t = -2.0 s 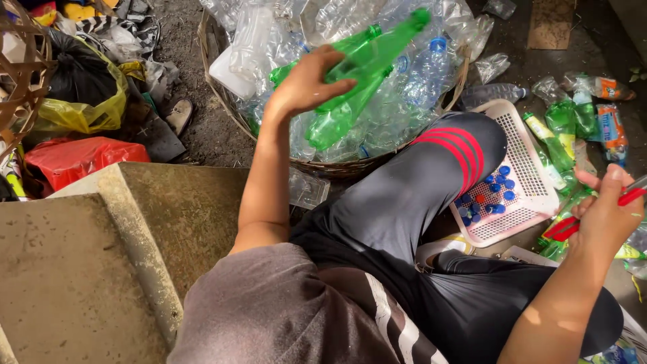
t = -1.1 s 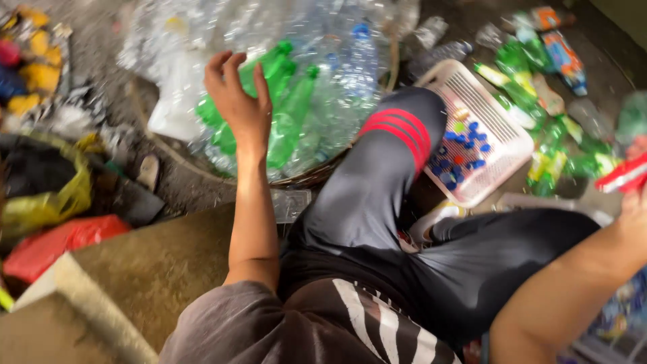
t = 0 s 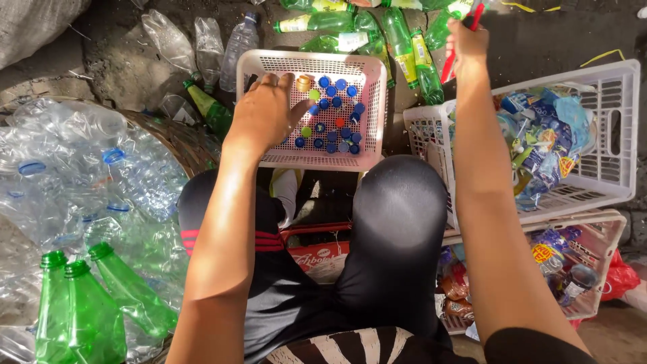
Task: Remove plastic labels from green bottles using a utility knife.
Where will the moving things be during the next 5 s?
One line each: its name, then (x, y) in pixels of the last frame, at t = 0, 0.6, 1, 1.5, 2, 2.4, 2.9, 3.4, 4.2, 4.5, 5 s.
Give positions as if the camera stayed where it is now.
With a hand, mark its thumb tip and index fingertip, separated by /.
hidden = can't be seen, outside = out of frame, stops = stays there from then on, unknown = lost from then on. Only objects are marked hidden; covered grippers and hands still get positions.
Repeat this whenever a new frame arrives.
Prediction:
red utility knife: (462, 38) (471, 53) (508, 49) (526, 65) (623, 161) (569, 187) (518, 190) (568, 168) (569, 130) (569, 117) (550, 116)
green bottle with yellow label: (447, 22) (447, 22) (515, 0) (523, 20) outside hidden hidden hidden hidden hidden hidden
left hand: (313, 100)/(286, 80) (331, 144)/(314, 113) (331, 155)/(319, 121) (331, 157)/(317, 132) (360, 107)/(340, 88) (449, 106)/(444, 99) (509, 101)/(493, 87) (518, 112)/(518, 114) (515, 109)/(507, 100) (510, 106)/(500, 99) (500, 102)/(494, 94)
right hand: (449, 20)/(452, 25) (458, 60)/(471, 66) (485, 47)/(504, 58) (508, 47)/(527, 47) (613, 143)/(600, 152) (552, 167)/(552, 171) (501, 175)/(532, 171) (563, 162)/(562, 159) (563, 119)/(589, 101) (565, 106)/(567, 107) (548, 97)/(530, 113)

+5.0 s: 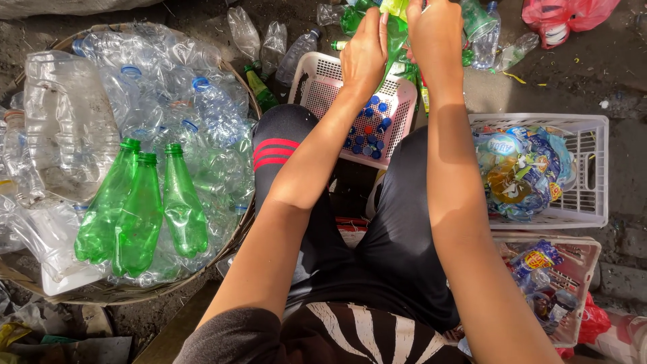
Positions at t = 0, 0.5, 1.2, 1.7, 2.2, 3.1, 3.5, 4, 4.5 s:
red utility knife: (426, 7) (412, 14) (388, 33) (398, 42) (407, 44) (439, 34) (453, 36) (436, 42) (444, 39)
green bottle with yellow label: (396, 38) (388, 35) (378, 28) (381, 36) (386, 43) (407, 60) (410, 60) (408, 61) (416, 62)
left hand: (385, 19)/(377, 14) (378, 13)/(373, 2) (363, 2)/(361, 0) (363, 3)/outside (372, 7)/(372, 2) (401, 30)/(394, 30) (404, 31)/(395, 38) (402, 32)/(393, 36) (424, 45)/(410, 44)
right hand: outside/(411, 14) (401, 13)/(405, 3) (381, 46)/(397, 16) (395, 52)/(415, 28) (402, 50)/(421, 28) (420, 30)/(431, 31) (431, 32)/(433, 36) (421, 36)/(435, 29) (430, 42)/(442, 45)

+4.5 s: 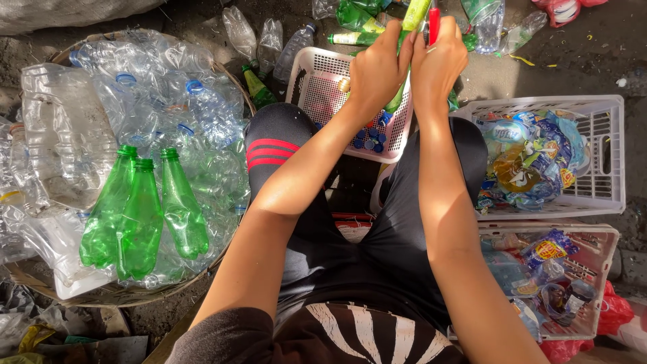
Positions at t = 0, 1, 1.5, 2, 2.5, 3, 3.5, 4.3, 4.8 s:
red utility knife: (434, 25) (457, 24) (468, 39) (470, 39) (464, 34) (481, 41) (543, 55) (610, 127) (574, 173)
green bottle with yellow label: (406, 51) (404, 49) (405, 49) (402, 55) (405, 62) (409, 58) (389, 43) (411, 84) (416, 106)
torn yellow and white label piece: hidden hidden (446, 19) (448, 16) (440, 19) (456, 26) (580, 33) hidden hidden
left hand: (412, 33)/(398, 33) (393, 21)/(396, 23) (389, 18)/(393, 23) (390, 24)/(401, 18) (419, 59)/(423, 24) (411, 46)/(424, 31) (376, 33)/(385, 22) (411, 77)/(423, 53) (412, 113)/(416, 70)
right hand: (420, 30)/(432, 32) (428, 18)/(436, 20) (450, 19)/(451, 19) (456, 13)/(454, 16) (442, 15)/(441, 13) (482, 13)/(477, 16) (563, 43)/(584, 24) (587, 122)/(600, 122) (561, 160)/(568, 163)

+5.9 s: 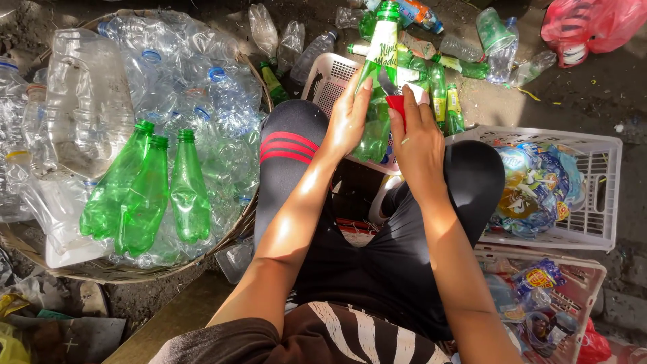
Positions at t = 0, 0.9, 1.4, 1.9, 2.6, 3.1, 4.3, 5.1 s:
red utility knife: (394, 101) (396, 86) (418, 96) (392, 78) (386, 66) (391, 87) (412, 77) (525, 33)
green bottle with yellow label: (376, 91) (374, 91) (376, 95) (372, 102) (371, 102) (360, 84) (375, 111) (400, 98)
left hand: (368, 85)/(371, 64) (367, 84)/(367, 68) (367, 85)/(368, 71) (367, 90)/(365, 75) (368, 89)/(369, 78) (349, 74)/(358, 64) (373, 94)/(382, 82) (387, 120)/(391, 94)
right hand: (393, 109)/(408, 85) (399, 91)/(395, 82) (401, 98)/(403, 89) (385, 85)/(387, 65) (380, 77)/(392, 71) (386, 91)/(400, 83) (394, 82)/(407, 70) (510, 49)/(521, 44)

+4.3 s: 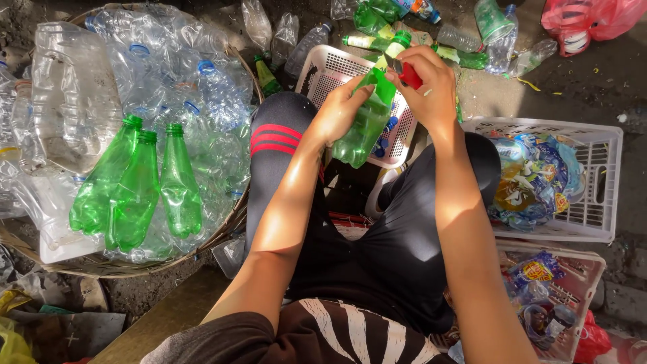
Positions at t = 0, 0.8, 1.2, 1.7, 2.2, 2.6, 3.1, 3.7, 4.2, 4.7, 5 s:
red utility knife: (406, 72) (521, 28) (501, 62) (581, 176) (402, 95) (393, 91) (396, 85) (472, 89) (437, 85) (436, 87) (432, 87)
green bottle with yellow label: (370, 106) (395, 93) (392, 98) (385, 93) (377, 80) (378, 83) (382, 83) (398, 108) (401, 100) stops
left hand: (368, 89)/(377, 77) (382, 116)/(386, 89) (389, 101)/(389, 76) (375, 77)/(390, 76) (365, 70)/(374, 68) (373, 74)/(374, 69) (379, 80)/(377, 75) (392, 100)/(390, 94) (396, 95)/(393, 89) (397, 98)/(390, 91) (399, 102)/(395, 93)
right hand: (388, 77)/(402, 65) (506, 43)/(517, 38) (468, 61)/(469, 58) (564, 182)/(572, 177) (402, 109)/(415, 79) (390, 101)/(406, 74) (393, 92)/(408, 69) (484, 70)/(463, 70) (414, 83)/(428, 74) (415, 81)/(423, 76) (420, 83)/(435, 83)

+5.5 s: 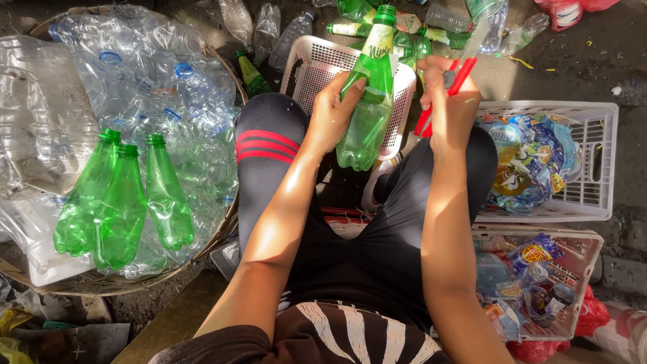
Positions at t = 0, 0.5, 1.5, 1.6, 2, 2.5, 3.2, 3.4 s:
red utility knife: (457, 79) (426, 77) (439, 83) (436, 83) (455, 98) (585, 169) (512, 87) (424, 115)
green bottle with yellow label: (369, 96) (380, 94) (390, 87) (391, 94) (386, 102) (386, 103) (383, 101) (379, 100)
small white label scrap: hidden hidden (402, 78) (400, 82) (464, 69) (559, 154) hidden hidden
left hand: (362, 82)/(369, 82) (374, 91)/(372, 82) (405, 132)/(380, 65) (403, 115)/(386, 74) (381, 102)/(388, 85) stops
right hand: (426, 66)/(429, 61) (404, 70)/(413, 74) (413, 73)/(416, 78) (408, 75)/(412, 79) (473, 67)/(465, 60) (570, 151)/(579, 154) (493, 100)/(515, 86) (420, 123)/(435, 99)

